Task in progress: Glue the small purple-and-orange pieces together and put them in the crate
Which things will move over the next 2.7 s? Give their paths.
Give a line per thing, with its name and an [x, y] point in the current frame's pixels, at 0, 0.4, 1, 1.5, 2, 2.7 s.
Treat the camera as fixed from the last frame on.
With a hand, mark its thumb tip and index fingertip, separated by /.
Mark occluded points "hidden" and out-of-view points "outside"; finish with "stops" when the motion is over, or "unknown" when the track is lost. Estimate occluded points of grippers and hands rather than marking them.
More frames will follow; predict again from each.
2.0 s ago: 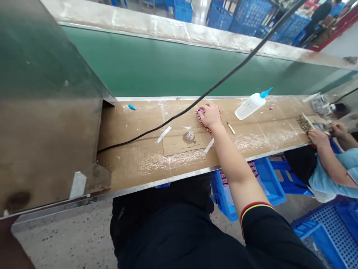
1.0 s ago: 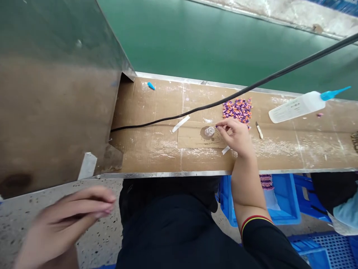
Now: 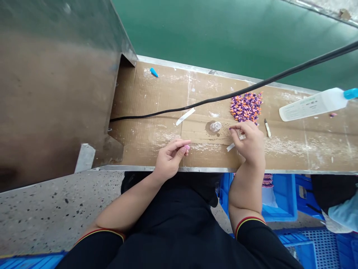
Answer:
small purple-and-orange piece: [230, 129] [223, 137] [194, 148] [195, 147] [196, 150] [187, 150]
left hand: [187, 148]/[192, 143] [186, 148]/[190, 145] [184, 145]/[187, 143] [185, 148]/[186, 146] [181, 149]/[182, 146] [183, 151]/[182, 148]
right hand: [231, 130]/[228, 131] [228, 137]/[224, 139] [196, 151]/[195, 149] [197, 150]/[196, 148] [199, 152]/[197, 149] [188, 153]/[186, 151]

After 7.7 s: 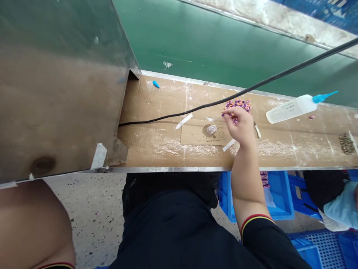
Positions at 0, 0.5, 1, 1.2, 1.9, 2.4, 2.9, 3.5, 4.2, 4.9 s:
small purple-and-orange piece: [223, 115] [214, 126] [221, 139] [225, 141] [203, 148] [195, 149] [207, 146] [197, 147] stops
small pink piece: hidden hidden [159, 166] [175, 157] [190, 147] [192, 149] [183, 148] [190, 144] [189, 144] [186, 142]
right hand: [225, 115]/[221, 115] [216, 127]/[211, 127] [223, 140]/[219, 141] [226, 141]/[222, 142] [204, 150]/[202, 148] [198, 151]/[195, 150] [210, 147]/[208, 146] [201, 149]/[199, 147] [199, 150]/[196, 149] [195, 149]/[195, 147]

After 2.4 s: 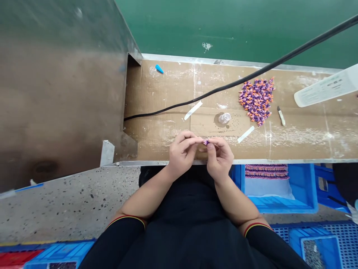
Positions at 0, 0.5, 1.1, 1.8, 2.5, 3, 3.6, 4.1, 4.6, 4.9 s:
small purple-and-orange piece: [206, 142] [219, 137] [209, 139] [207, 141] [206, 139] [202, 138] [203, 138] [205, 137] [209, 139] [219, 139]
small pink piece: [202, 142] [192, 139] [200, 136] [199, 136] [196, 134] [199, 137] [201, 138] [205, 136] [207, 137] [217, 137]
left hand: [197, 141]/[202, 140] [191, 138]/[190, 140] [199, 139]/[201, 136] [200, 137]/[202, 134] [195, 135]/[197, 135] [197, 138]/[198, 137] [200, 140]/[200, 138] [195, 143]/[203, 138] [194, 143]/[200, 133] [191, 140]/[200, 134]
right hand: [209, 144]/[206, 142] [223, 138]/[220, 137] [213, 142]/[210, 140] [210, 143]/[207, 142] [206, 142]/[206, 139] [203, 141]/[201, 139] [203, 141]/[202, 140] [205, 139]/[203, 139] [207, 141]/[207, 139] [219, 142]/[217, 141]

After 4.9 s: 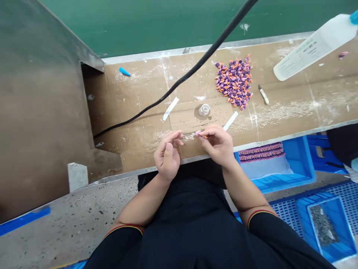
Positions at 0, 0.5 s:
small pink piece: [197, 133] [204, 138]
left hand: [168, 143]/[176, 134] [160, 150]/[172, 142]
right hand: [201, 137]/[198, 137] [211, 136]/[201, 135]

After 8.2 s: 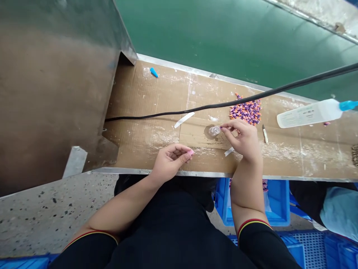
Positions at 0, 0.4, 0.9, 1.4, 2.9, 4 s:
small purple-and-orange piece: [222, 129] [219, 129] [226, 127] [226, 130] [185, 154] [187, 151]
small pink piece: [191, 152] [192, 153] [191, 154] [190, 154] [180, 149] [185, 150]
left hand: [195, 154]/[192, 153] [194, 155]/[192, 154] [193, 154]/[192, 153] [191, 154]/[191, 152] [179, 151]/[180, 149] [184, 154]/[186, 151]
right hand: [223, 128]/[220, 129] [222, 130]/[218, 130] [229, 127]/[226, 129] [228, 130]/[225, 133] [186, 155]/[184, 153] [188, 153]/[186, 152]

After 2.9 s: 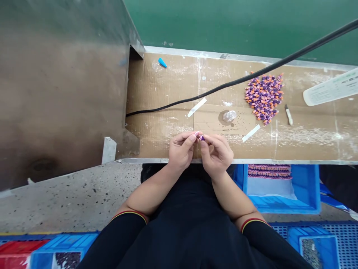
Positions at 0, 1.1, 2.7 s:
small pink piece: [197, 134] [202, 135] [207, 135]
left hand: [196, 136]/[196, 135] [200, 139]/[202, 136] [203, 144]/[208, 136]
right hand: [203, 140]/[201, 137] [205, 138]/[203, 137] [211, 139]/[206, 136]

